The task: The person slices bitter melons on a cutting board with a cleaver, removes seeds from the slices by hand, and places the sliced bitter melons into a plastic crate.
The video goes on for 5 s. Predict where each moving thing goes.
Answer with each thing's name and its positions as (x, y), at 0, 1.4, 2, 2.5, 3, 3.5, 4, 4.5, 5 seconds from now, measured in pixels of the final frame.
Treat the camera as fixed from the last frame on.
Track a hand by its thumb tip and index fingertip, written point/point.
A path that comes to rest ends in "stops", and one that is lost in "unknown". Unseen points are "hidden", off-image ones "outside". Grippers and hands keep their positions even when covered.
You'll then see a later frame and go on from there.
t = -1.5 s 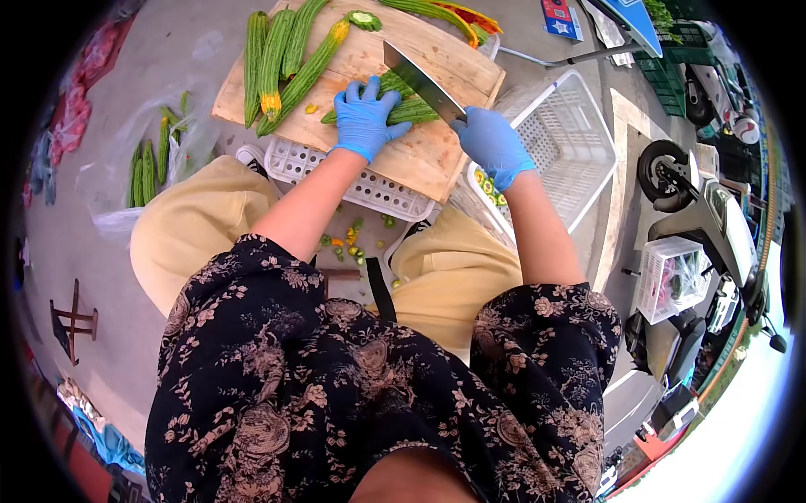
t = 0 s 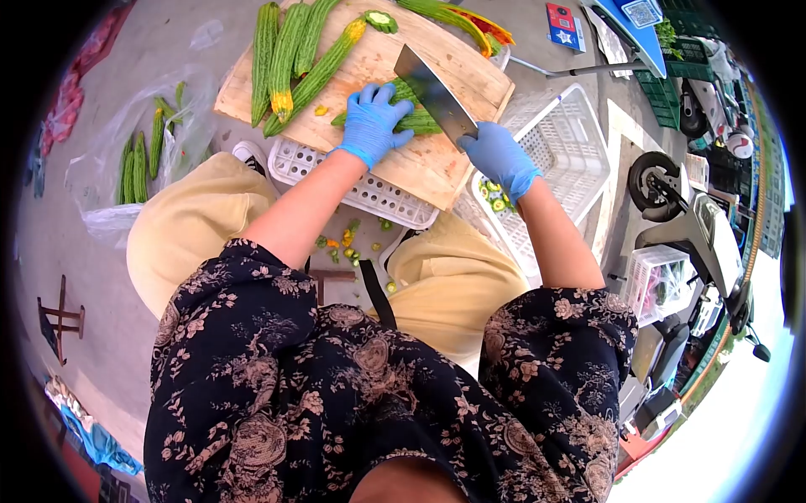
steel cleaver with wooden handle: (438, 97) (427, 92) (429, 89) (448, 92) (446, 140) (439, 154) (427, 155) (411, 147) (421, 138)
short green bitter melon piece: (409, 122) (401, 123) (396, 123) (389, 143) (392, 141) (397, 144) (397, 149) (391, 144) (391, 138)
half bitter melon with tapered yellow end: (384, 99) (381, 95) (379, 96) (367, 92) stops
left hand: (406, 133)/(409, 110) (401, 127)/(400, 115) (396, 126)/(393, 110) (374, 106)/(378, 90) (375, 145)/(382, 131) (387, 141)/(380, 139) (394, 146)/(396, 138) (387, 140)/(388, 134) (384, 143)/(381, 131)
right hand: (456, 141)/(467, 144) (442, 140)/(455, 148) (442, 137)/(450, 141) (457, 144)/(464, 146) (455, 189)/(457, 190) (461, 200)/(466, 202) (452, 200)/(459, 201) (439, 193)/(446, 192) (441, 180)/(445, 180)

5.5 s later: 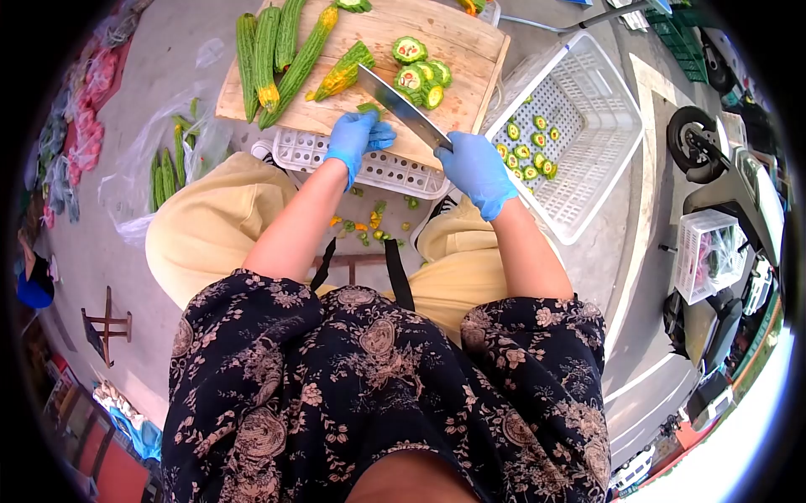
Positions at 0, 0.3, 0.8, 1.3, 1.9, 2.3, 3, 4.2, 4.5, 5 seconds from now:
steel cleaver with wooden handle: (405, 111) (406, 114) (390, 109) (399, 119) (438, 84) (429, 82) (379, 124) (469, 51) (424, 68) (409, 86)
short green bitter melon piece: (370, 109) (371, 108) (370, 109) (369, 108) (337, 99) (337, 100) hidden hidden hidden hidden
half bitter melon with tapered yellow end: (344, 73) (344, 73) (344, 73) (344, 73) (344, 73) (344, 73) (344, 73) (362, 94) stops
left hand: (374, 110)/(379, 117) (380, 109)/(384, 116) (381, 111)/(382, 115) (380, 110)/(380, 114) (344, 102)/(323, 93) (383, 109)/(372, 100) (325, 48)/(315, 41) (369, 106)/(369, 77) (372, 108)/(366, 87) (371, 108)/(365, 94)
right hand: (440, 151)/(450, 154) (444, 153)/(453, 156) (432, 148)/(436, 149) (446, 160)/(445, 159) (458, 138)/(465, 138) (448, 132)/(457, 134) (413, 158)/(421, 159) (477, 102)/(478, 105) (452, 115)/(459, 119) (444, 127)/(450, 132)

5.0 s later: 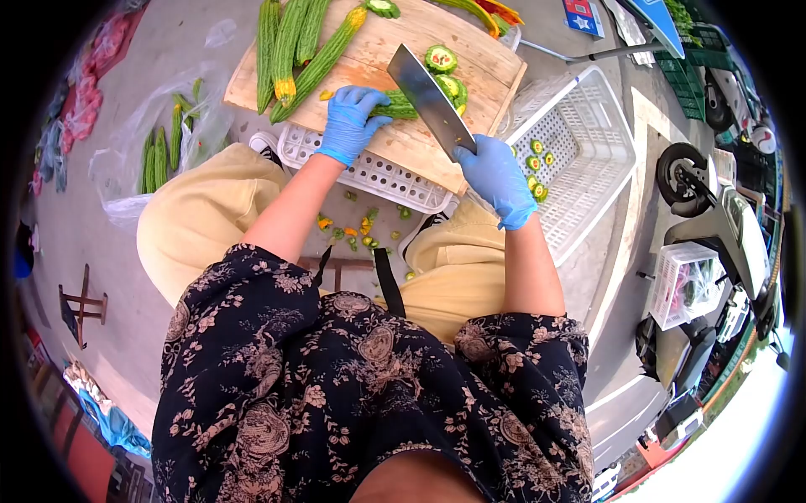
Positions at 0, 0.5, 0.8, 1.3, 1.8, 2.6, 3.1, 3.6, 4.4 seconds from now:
steel cleaver with wooden handle: (432, 103) (396, 87) (415, 75) (412, 98) (384, 82) (396, 99) (403, 68) (384, 107) (383, 86)
half bitter melon with tapered yellow end: (382, 104) (377, 108) (375, 106) (376, 108) (375, 108) (370, 109) (360, 110) (358, 112) (347, 118)
left hand: (387, 117)/(385, 103) (383, 120)/(379, 104) (370, 115)/(363, 100) (373, 117)/(367, 102) (367, 118)/(367, 105) (353, 117)/(346, 111) (340, 121)/(334, 115) (346, 123)/(338, 112) (338, 124)/(336, 113)
right hand: (461, 149)/(463, 153) (417, 132)/(425, 135) (439, 125)/(444, 128) (440, 142)/(446, 144) (406, 128)/(415, 131) (425, 144)/(433, 146) (418, 117)/(422, 122) (416, 148)/(426, 151) (403, 133)/(410, 135)

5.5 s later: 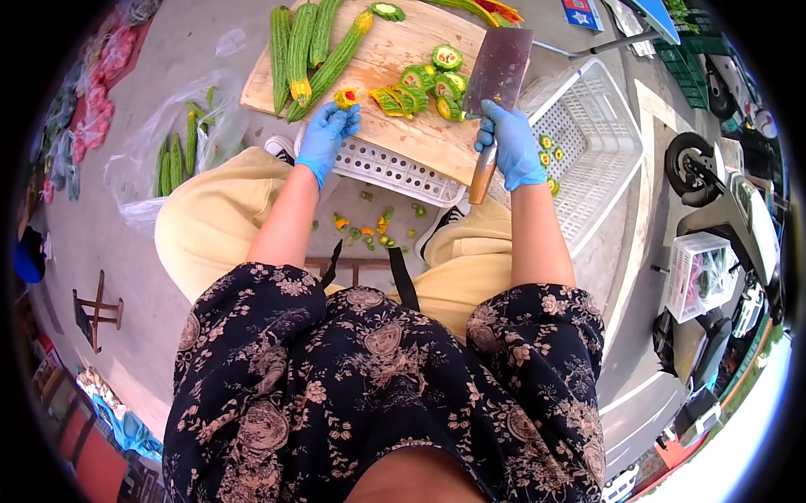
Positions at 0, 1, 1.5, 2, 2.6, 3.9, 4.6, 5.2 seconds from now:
steel cleaver with wooden handle: (497, 77) (502, 63) (499, 63) (488, 62) (492, 62) (488, 68) stops
half bitter melon with tapered yellow end: (345, 98) (368, 94) (378, 107) (346, 97) hidden hidden hidden hidden
bunch of orange-centered bitter melon slices: (398, 101) (398, 101) (404, 101) (401, 103) (402, 107) (379, 74) (419, 84) (438, 67)
handful of green bitter melon slices: (451, 94) (451, 94) (451, 94) (451, 94) (451, 94) (451, 94) (450, 86) (448, 71)
left hand: (344, 109)/(344, 102) (372, 107)/(353, 86) (386, 116)/(380, 91) (346, 77)/(351, 72) (394, 123)/(399, 101) (381, 92)/(372, 70) (412, 98)/(436, 49) (424, 83)/(446, 50)
right hand: (485, 103)/(482, 110) (492, 95)/(487, 103) (489, 93)/(486, 103) (479, 92)/(479, 101) (484, 92)/(483, 104) (483, 106)/(509, 90) (446, 117)/(476, 74) (444, 83)/(455, 58)

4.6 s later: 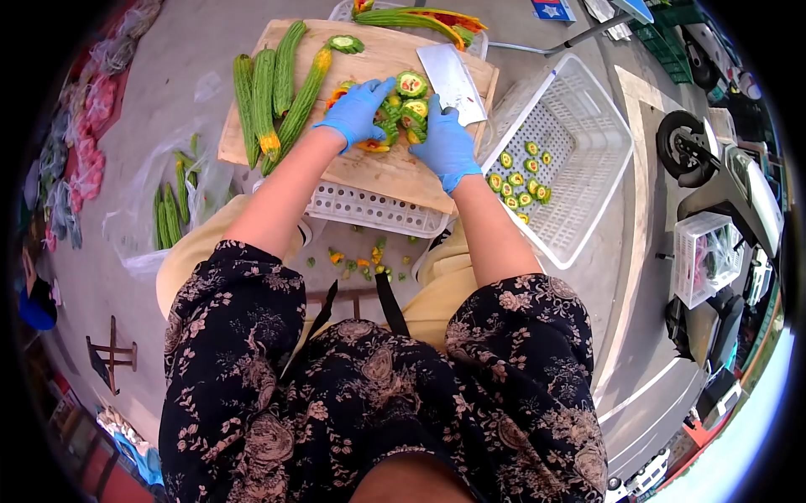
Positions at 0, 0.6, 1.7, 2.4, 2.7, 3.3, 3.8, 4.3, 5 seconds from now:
bunch of orange-centered bitter melon slices: (383, 119) (401, 98) (376, 118) (354, 136) (356, 134) (470, 160) (339, 161) (377, 143) (386, 116)
handful of green bitter melon slices: (414, 117) (411, 100) (526, 119) (527, 182) stops
left hand: (380, 134)/(395, 79) (389, 117)/(408, 76) (378, 97)/(385, 100) (352, 119)/(350, 115) (355, 117)/(358, 114) (477, 144)/(482, 145) (335, 144)/(344, 145) (363, 128)/(381, 126) (375, 93)/(389, 97)
right hand: (416, 149)/(440, 98) (410, 113)/(418, 84) (516, 119)/(534, 107) (404, 117)/(399, 103) (400, 116)/(398, 105) (549, 131)/(560, 129) (389, 131)/(400, 114) (538, 132)/(565, 129) (385, 108)/(392, 93)

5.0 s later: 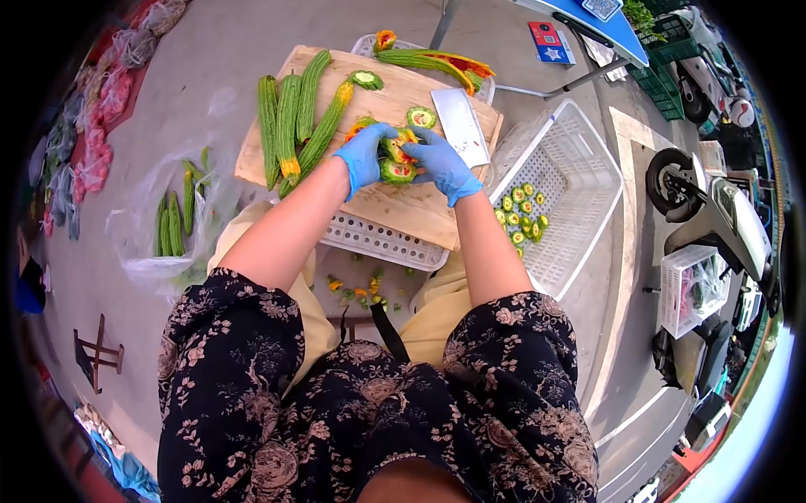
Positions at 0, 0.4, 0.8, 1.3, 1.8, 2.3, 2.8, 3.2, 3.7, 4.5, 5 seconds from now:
steel cleaver with wooden handle: (461, 128) (461, 128) (461, 128) (459, 128) (478, 122) (442, 200) (274, 301) (294, 306) (369, 308) (388, 291) (335, 293)
thick bitter melon with yellow tip: (287, 126) (287, 126) (287, 126) (290, 128) (305, 107) (313, 208) (242, 307) (242, 315) (227, 306) (252, 296) (259, 297)
bunch of orange-centered bitter melon slices: (399, 153) (391, 85) stops
left hand: (393, 132)/(405, 136) (376, 106)/(364, 83) (393, 124)/(385, 99) (297, 125)/(271, 115) (308, 104)/(308, 99) (319, 206)/(326, 196) (242, 313)/(248, 300) (244, 321)/(248, 309) (225, 324)/(230, 313) (243, 319)/(250, 302) (277, 307)/(266, 290)
right hand: (403, 147)/(408, 132) (414, 101)/(431, 90) (422, 104)/(433, 91) (456, 202)/(480, 169) (459, 186)/(460, 190) (423, 295)/(427, 294) (321, 357)/(331, 352) (331, 360)/(338, 353) (385, 358)/(390, 356) (387, 364)/(393, 365) (360, 351)/(367, 348)

